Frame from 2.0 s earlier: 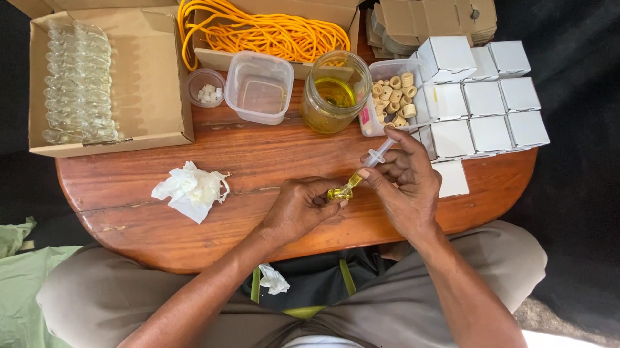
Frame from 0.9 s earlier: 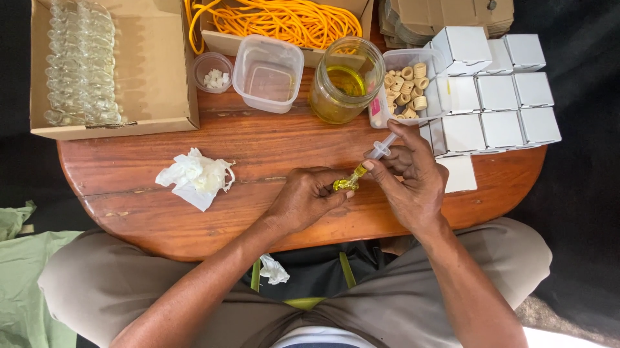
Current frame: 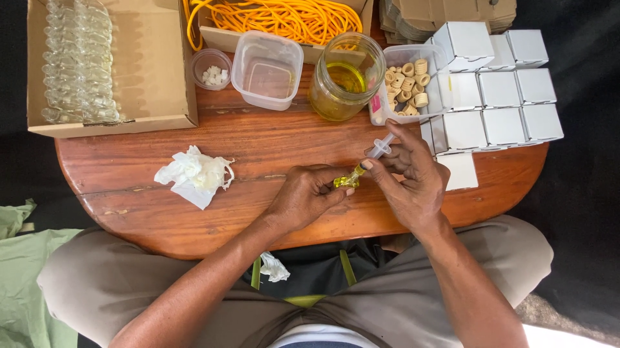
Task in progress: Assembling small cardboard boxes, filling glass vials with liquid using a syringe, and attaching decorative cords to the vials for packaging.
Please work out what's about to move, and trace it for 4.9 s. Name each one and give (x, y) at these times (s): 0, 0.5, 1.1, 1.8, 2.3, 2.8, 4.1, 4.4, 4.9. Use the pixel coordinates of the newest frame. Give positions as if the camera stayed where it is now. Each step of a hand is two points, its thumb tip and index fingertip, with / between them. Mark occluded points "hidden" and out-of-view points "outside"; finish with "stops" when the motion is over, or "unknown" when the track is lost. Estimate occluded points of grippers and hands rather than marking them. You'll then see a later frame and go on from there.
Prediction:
clear plastic syringe: (374, 155) (374, 155) (373, 156) (368, 160) (392, 128) hidden (275, 87) stops
small glass vial of yellow liquid: (346, 182) (346, 181) (346, 181) (345, 181) (339, 172) (332, 167) hidden hidden hidden
crumpled white tissue wad: (200, 170) (200, 170) (200, 170) (200, 170) (200, 170) (200, 170) (323, 154) (332, 154) (347, 161)
creased white tissue sheet: (194, 193) (194, 193) (194, 193) (194, 193) (194, 193) (194, 193) (283, 134) (299, 141) (313, 134)
left hand: (345, 191)/(355, 171) (345, 189)/(354, 170) (345, 188)/(353, 171) (346, 185)/(355, 167) (341, 180)/(346, 164) (331, 177)/(335, 163) (323, 158)/(324, 161) (325, 166)/(323, 173) (327, 177)/(337, 170)
right hand: (370, 161)/(392, 120) (371, 161)/(389, 125) (372, 161)/(388, 127) (373, 165)/(386, 137) (393, 133)/(421, 109) (262, 67)/(232, 51) (322, 177)/(311, 155) (331, 162)/(328, 155) (336, 146)/(326, 147)

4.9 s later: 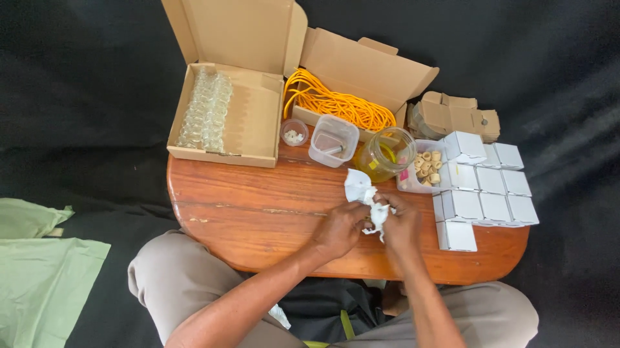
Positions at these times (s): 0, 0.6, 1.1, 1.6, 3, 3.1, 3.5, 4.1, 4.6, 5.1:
small glass vial of yellow liquid: hidden (376, 214) (372, 215) (367, 217) (358, 217) (359, 217) (363, 216) (361, 221) (361, 215) (361, 213)
crumpled white tissue wad: (378, 213) (261, 202) (264, 191) stops
creased white tissue sheet: (358, 187) (372, 193) (347, 198) (346, 192) (311, 200) stops
left hand: (364, 221)/(372, 217) (369, 242)/(377, 236) (363, 218)/(363, 224) (349, 224)/(360, 211) (362, 222)/(369, 214) (364, 222)/(369, 213) (366, 221)/(368, 213) (367, 228)/(369, 220) (370, 222)/(368, 209) (365, 221)/(370, 207)
right hand: (377, 197)/(369, 197) (254, 186)/(248, 171) (291, 127)/(297, 135) (292, 119)/(296, 123) (384, 211)/(379, 207) (387, 210)/(380, 208) (376, 221)/(378, 210) (362, 234)/(377, 223) (369, 229)/(377, 216) (438, 172)/(432, 165)

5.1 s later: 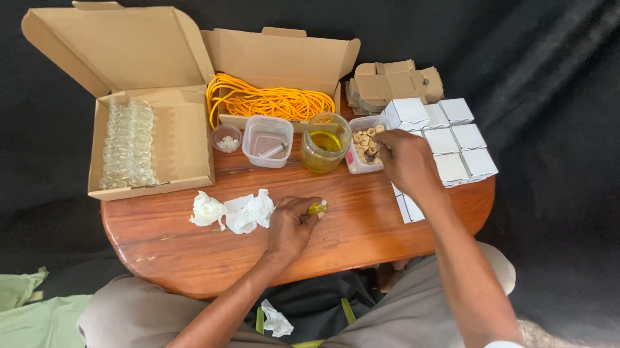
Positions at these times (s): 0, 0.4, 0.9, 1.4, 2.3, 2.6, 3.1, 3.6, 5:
small glass vial of yellow liquid: (318, 207) (318, 209) (308, 197) stops
tiny white plastic stopper: (324, 203) (322, 207) (310, 193) stops
wooden vial cap: hidden hidden hidden hidden (304, 197) (243, 176) (192, 150) (204, 158) (310, 226)
single orange cord: hidden hidden hidden hidden hidden hidden (203, 90) (257, 45) (380, 197)
left hand: (319, 216)/(321, 199) (316, 215)/(319, 198) (303, 207)/(306, 188) (295, 204)/(300, 191) (302, 216)/(296, 190) (244, 174)/(241, 165) (191, 155)/(191, 143) (196, 156)/(204, 148) (308, 216)/(317, 219)
right hand: (380, 148)/(373, 142) (359, 143)/(357, 138) (375, 146)/(375, 145) (373, 149)/(378, 145) (316, 191)/(308, 197) (257, 153)/(259, 159) (214, 113)/(214, 109) (275, 39)/(275, 39) (338, 214)/(342, 216)

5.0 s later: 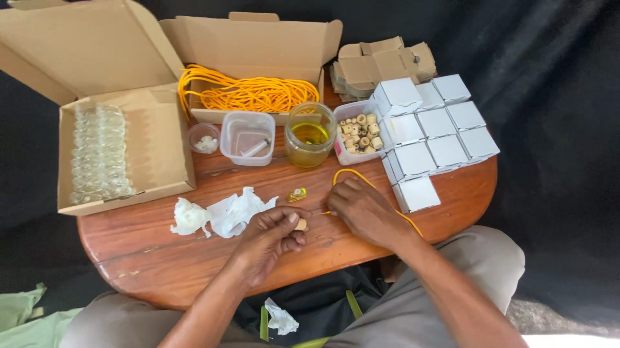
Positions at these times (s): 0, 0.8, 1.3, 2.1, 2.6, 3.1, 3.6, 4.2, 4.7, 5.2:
wooden vial cap: (300, 224) (312, 229) (313, 233) (307, 227) (319, 224) (326, 220) (326, 221) (310, 221) (311, 225) (315, 228)
single orange cord: (373, 188) (392, 206) (389, 205) (396, 210) (403, 211) (411, 214) (413, 217) (397, 207) (399, 208) (395, 217)
left hand: (297, 214)/(308, 216) (308, 226)/(315, 220) (310, 224)/(315, 222) (314, 233)/(307, 211) (364, 279)/(371, 272) outside/(430, 325) (334, 234)/(317, 211) (313, 228)/(311, 214) (317, 231)/(313, 219) (331, 234)/(319, 218)
right hand: (329, 209)/(334, 210) (328, 223)/(327, 220) (322, 226)/(321, 229) (319, 225)/(308, 220) (327, 230)/(315, 216) (332, 221)/(321, 213) (334, 224)/(325, 213) (329, 220)/(318, 216) (326, 221)/(319, 225) (321, 222)/(319, 228)

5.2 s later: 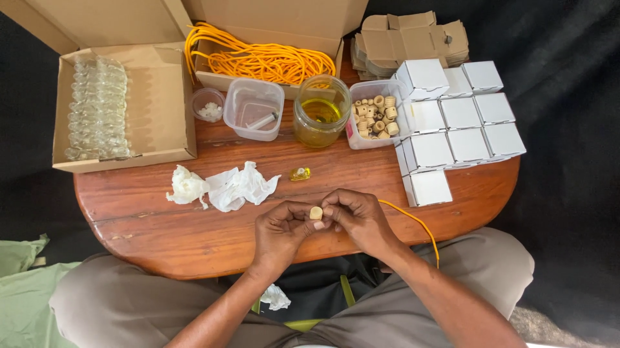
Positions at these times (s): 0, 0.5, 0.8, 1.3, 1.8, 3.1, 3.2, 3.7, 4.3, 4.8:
left hand: (332, 222)/(321, 204) (311, 210)/(312, 205) (300, 203)/(311, 207) (302, 203)/(310, 200) stops
right hand: (323, 207)/(320, 213) (321, 207)/(314, 203) (324, 208)/(314, 202) (324, 209)/(315, 205) stops

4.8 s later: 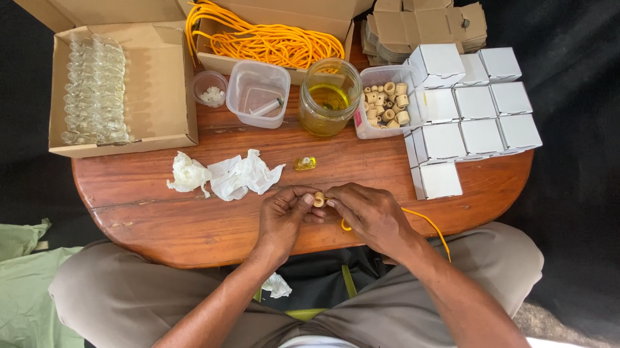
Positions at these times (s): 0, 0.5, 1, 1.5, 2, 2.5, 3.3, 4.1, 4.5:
wooden vial cap: (319, 199) (320, 200) (318, 202) (322, 198) (327, 204) (334, 197) (311, 205) hidden hidden
single orange cord: (407, 211) (408, 210) (401, 215) (407, 220) (359, 228) (300, 189) (290, 206) (334, 205) (336, 198)
left hand: (311, 193)/(319, 191) (313, 195)/(320, 192) (312, 196)/(314, 191) (312, 200)/(316, 197) (288, 205)/(300, 200) (190, 155)/(196, 158) (243, 171)/(248, 169) (308, 202)/(314, 197) (308, 201)/(314, 195)
right hand: (331, 198)/(325, 200) (332, 201)/(324, 199) (327, 205)/(318, 196) (330, 202)/(321, 191) (328, 211)/(326, 205) (338, 203)/(334, 195) (355, 206)/(348, 194) (355, 215)/(353, 213) (364, 203)/(374, 211)

